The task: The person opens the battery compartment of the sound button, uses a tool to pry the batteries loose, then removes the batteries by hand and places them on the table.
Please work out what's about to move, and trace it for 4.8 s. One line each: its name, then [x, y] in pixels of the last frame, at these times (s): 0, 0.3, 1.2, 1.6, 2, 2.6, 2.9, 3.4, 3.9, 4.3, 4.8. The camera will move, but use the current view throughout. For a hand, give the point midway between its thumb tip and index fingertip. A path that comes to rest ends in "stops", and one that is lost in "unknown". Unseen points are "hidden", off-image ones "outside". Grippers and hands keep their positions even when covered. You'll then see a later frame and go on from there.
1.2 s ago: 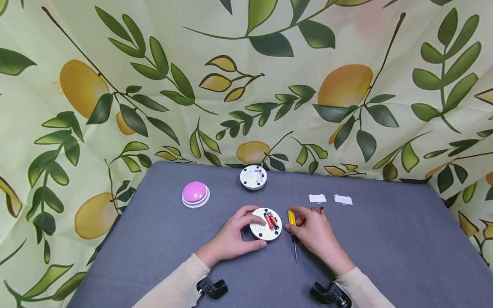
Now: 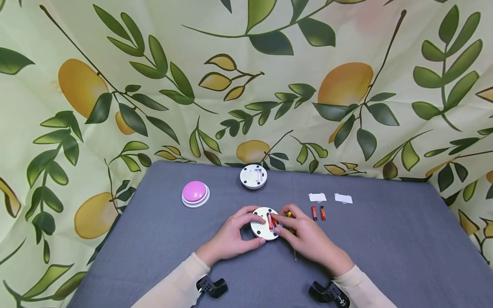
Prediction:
red battery: [274, 222] [274, 223] [279, 225] [300, 212] [331, 207] [340, 209] stops
right hand: [275, 225] [275, 225] [277, 230] [301, 216] [334, 211] [344, 213] [343, 215] [344, 214] [335, 214] [292, 224] [273, 225]

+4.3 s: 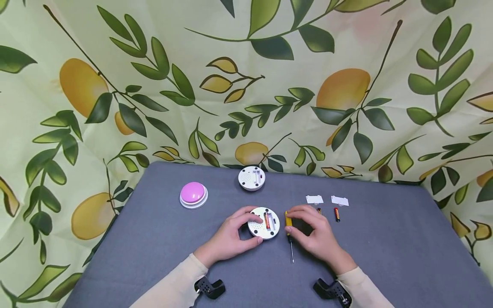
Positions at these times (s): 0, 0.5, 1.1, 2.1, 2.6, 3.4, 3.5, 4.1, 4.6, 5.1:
red battery: [267, 222] [267, 222] [268, 224] [272, 222] [283, 217] [315, 209] [318, 209] [342, 211] [346, 214] [346, 214]
right hand: [290, 226] [271, 226] [269, 229] [272, 224] [284, 219] [318, 211] [322, 211] [345, 211] [349, 216] [347, 215]

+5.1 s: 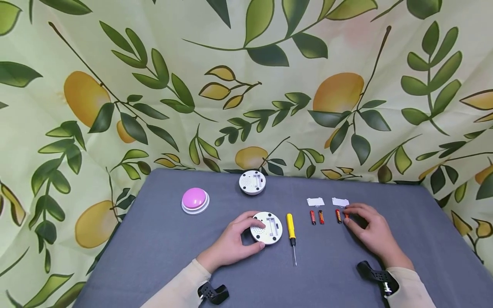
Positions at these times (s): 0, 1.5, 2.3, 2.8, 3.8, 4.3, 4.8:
white round sound button: [266, 228] [265, 226] [251, 210] stops
pink sound button with white base: [195, 200] [195, 200] [195, 200] [195, 200] [194, 201] [194, 204] [206, 229]
left hand: [267, 240] [265, 240] [251, 222] [251, 219] [184, 193] [189, 204] [201, 232]
right hand: [348, 217] [274, 234] [259, 216] [259, 213] [199, 200] [198, 205] [206, 231]

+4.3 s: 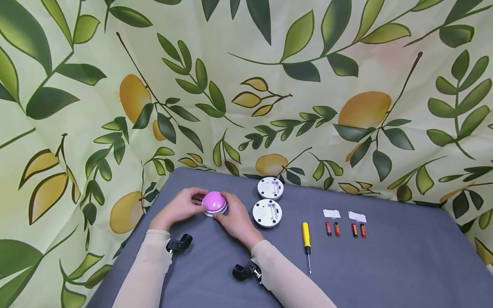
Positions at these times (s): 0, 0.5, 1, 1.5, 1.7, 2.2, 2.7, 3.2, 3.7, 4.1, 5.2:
pink sound button with white base: [214, 204] [225, 228] [261, 258] [280, 263] [279, 263] [281, 259] [282, 254] [281, 253] [284, 249] stops
left hand: [210, 203] [221, 231] [253, 262] [274, 268] [278, 268] [278, 262] [274, 256] [277, 246] [283, 246] [286, 254] [287, 253]
right hand: [218, 204] [225, 230] [259, 260] [279, 268] [279, 266] [280, 261] [283, 257] [283, 252] [287, 242] [289, 239] [288, 260]

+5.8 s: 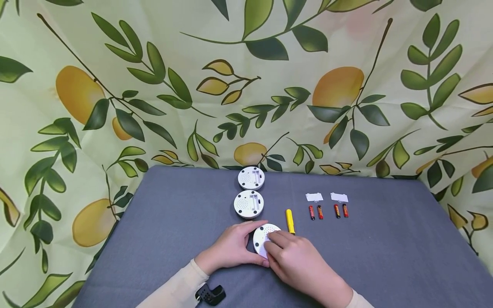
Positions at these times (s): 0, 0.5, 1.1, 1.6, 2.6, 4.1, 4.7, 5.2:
white battery cover: [264, 249] [265, 248] [265, 247] [264, 245] [275, 235] [314, 227] [314, 229] hidden
right hand: [270, 255] [265, 256] [267, 252] [269, 257] [279, 245] [323, 234] [324, 234] [298, 224]

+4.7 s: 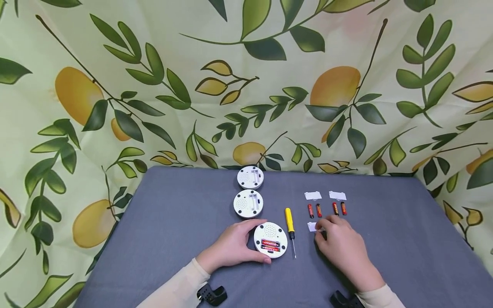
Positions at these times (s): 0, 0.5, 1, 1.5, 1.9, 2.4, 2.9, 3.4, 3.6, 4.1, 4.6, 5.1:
yellow-handled screwdriver: [291, 230] [291, 230] [290, 230] [290, 221] [295, 209] [298, 219] [296, 234] [298, 237] [298, 234] [302, 237] [307, 233] [312, 229]
right hand: [322, 232] [297, 222] [291, 225] [291, 217] [298, 206] [304, 217] [304, 237] [298, 239] [299, 237] [305, 239] [313, 233] [318, 230]

